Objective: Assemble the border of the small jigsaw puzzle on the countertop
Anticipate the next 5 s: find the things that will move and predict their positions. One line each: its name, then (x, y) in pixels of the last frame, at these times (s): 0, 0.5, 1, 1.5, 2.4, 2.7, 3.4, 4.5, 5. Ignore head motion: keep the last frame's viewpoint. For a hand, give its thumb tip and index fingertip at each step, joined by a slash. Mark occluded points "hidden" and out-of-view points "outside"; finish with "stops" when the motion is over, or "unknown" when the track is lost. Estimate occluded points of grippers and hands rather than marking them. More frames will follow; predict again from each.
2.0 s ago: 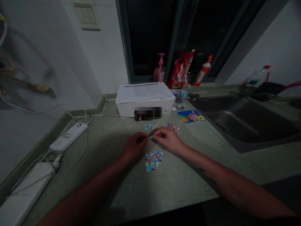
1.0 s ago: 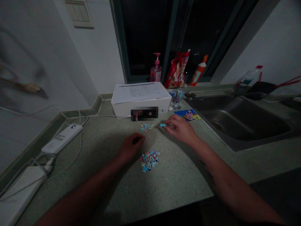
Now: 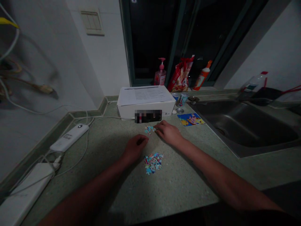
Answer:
pale multicolored jigsaw piece: hidden (154, 128) (149, 135) (148, 138) (174, 126) (177, 128) hidden hidden hidden
light blue jigsaw piece: hidden hidden hidden hidden hidden hidden (156, 128) (148, 137) (150, 140)
right hand: (157, 131)/(155, 129) (155, 131)/(155, 130) (153, 135)/(152, 135) (150, 140)/(148, 138) (175, 127)/(174, 126) (178, 130)/(176, 128) (160, 130)/(158, 129) (152, 139)/(147, 136) (154, 142)/(149, 138)

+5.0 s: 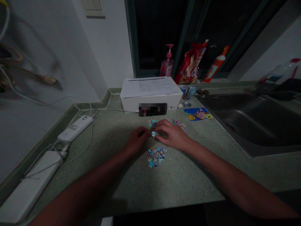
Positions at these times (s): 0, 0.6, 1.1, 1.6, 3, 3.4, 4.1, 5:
light blue jigsaw piece: (154, 134) (157, 150) hidden hidden hidden hidden hidden hidden
blue jigsaw piece: hidden hidden hidden (156, 121) (153, 132) (156, 149) hidden hidden
right hand: (157, 136)/(153, 132) (161, 152)/(156, 150) (159, 126)/(157, 124) (158, 122)/(158, 121) (157, 134)/(153, 130) (160, 151)/(155, 149) (154, 123)/(152, 119) (156, 123)/(155, 125)

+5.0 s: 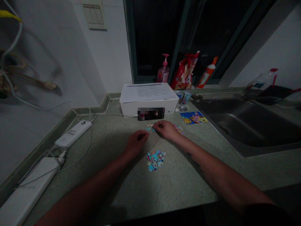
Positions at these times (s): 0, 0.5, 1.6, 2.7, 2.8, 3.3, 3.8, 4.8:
blue patterned jigsaw piece: (154, 127) (154, 133) (182, 129) hidden hidden hidden hidden hidden
multicolored jigsaw piece: hidden hidden hidden hidden hidden (154, 130) (155, 130) (178, 124)
right hand: (155, 127)/(154, 129) (156, 131)/(155, 132) (184, 130)/(181, 128) (154, 130)/(154, 130) (155, 131)/(154, 130) (155, 132)/(154, 130) (158, 132)/(155, 130) (179, 124)/(177, 124)

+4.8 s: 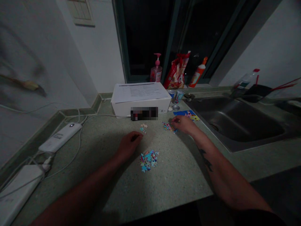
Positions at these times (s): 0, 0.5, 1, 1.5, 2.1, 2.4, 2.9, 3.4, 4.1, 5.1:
multicolored jigsaw piece: hidden (146, 125) (159, 125) (172, 128) hidden hidden hidden hidden hidden hidden
multicolored jigsaw piece: hidden hidden hidden hidden (143, 125) (147, 124) (150, 147) hidden hidden hidden
pile of mostly blue jigsaw pieces: (149, 160) (149, 160) (149, 160) (149, 160) (149, 160) (149, 160) (149, 160) (151, 157) (154, 153) (146, 148)
left hand: (141, 136)/(142, 137) (142, 136)/(143, 138) (142, 136)/(143, 138) (142, 136)/(143, 137) (142, 136)/(143, 138) (142, 136)/(143, 138) (142, 136)/(143, 137) (154, 157)/(156, 150) (154, 155)/(157, 151) (144, 152)/(144, 141)
right hand: (172, 123)/(171, 123) (147, 127)/(147, 125) (161, 125)/(160, 126) (173, 127)/(170, 128) (144, 125)/(143, 126) (148, 126)/(148, 127) (154, 145)/(152, 147) (166, 136)/(162, 133) (161, 126)/(160, 121) (148, 152)/(145, 142)

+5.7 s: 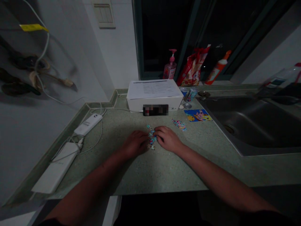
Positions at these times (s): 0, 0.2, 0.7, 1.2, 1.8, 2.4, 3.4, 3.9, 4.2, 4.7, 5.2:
left hand: (146, 141)/(150, 139) (146, 140)/(149, 137) (149, 147)/(151, 146) (144, 139)/(145, 140) (147, 140)/(149, 137) (148, 142)/(150, 140) (136, 135)/(138, 135) (137, 135)/(140, 136) (149, 147)/(152, 145) (149, 146)/(151, 146) (150, 146)/(153, 143)
right hand: (157, 136)/(152, 135) (157, 135)/(153, 133) (156, 136)/(151, 132) (158, 137)/(152, 134) (159, 136)/(155, 133) (159, 136)/(155, 134) (157, 140)/(153, 138) (159, 138)/(155, 138) (160, 136)/(156, 135) (164, 130)/(161, 130) (164, 136)/(163, 135)

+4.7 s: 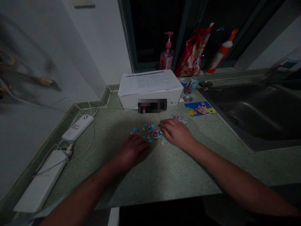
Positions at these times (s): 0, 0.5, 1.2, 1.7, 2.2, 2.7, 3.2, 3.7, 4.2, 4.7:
left hand: (147, 147)/(149, 147) (148, 146)/(151, 143) (147, 150)/(152, 144) (148, 149)/(153, 144) (147, 147)/(150, 144) (154, 159)/(157, 148) (136, 136)/(138, 133) (135, 140)/(137, 142) (138, 146)/(139, 147) (138, 139)/(140, 140)
right hand: (163, 128)/(160, 127) (163, 134)/(162, 133) (165, 133)/(165, 133) (161, 136)/(160, 133) (163, 137)/(160, 133) (159, 135)/(156, 130) (161, 135)/(157, 133) (161, 135)/(157, 133) (160, 136)/(156, 133) (156, 144)/(154, 142)

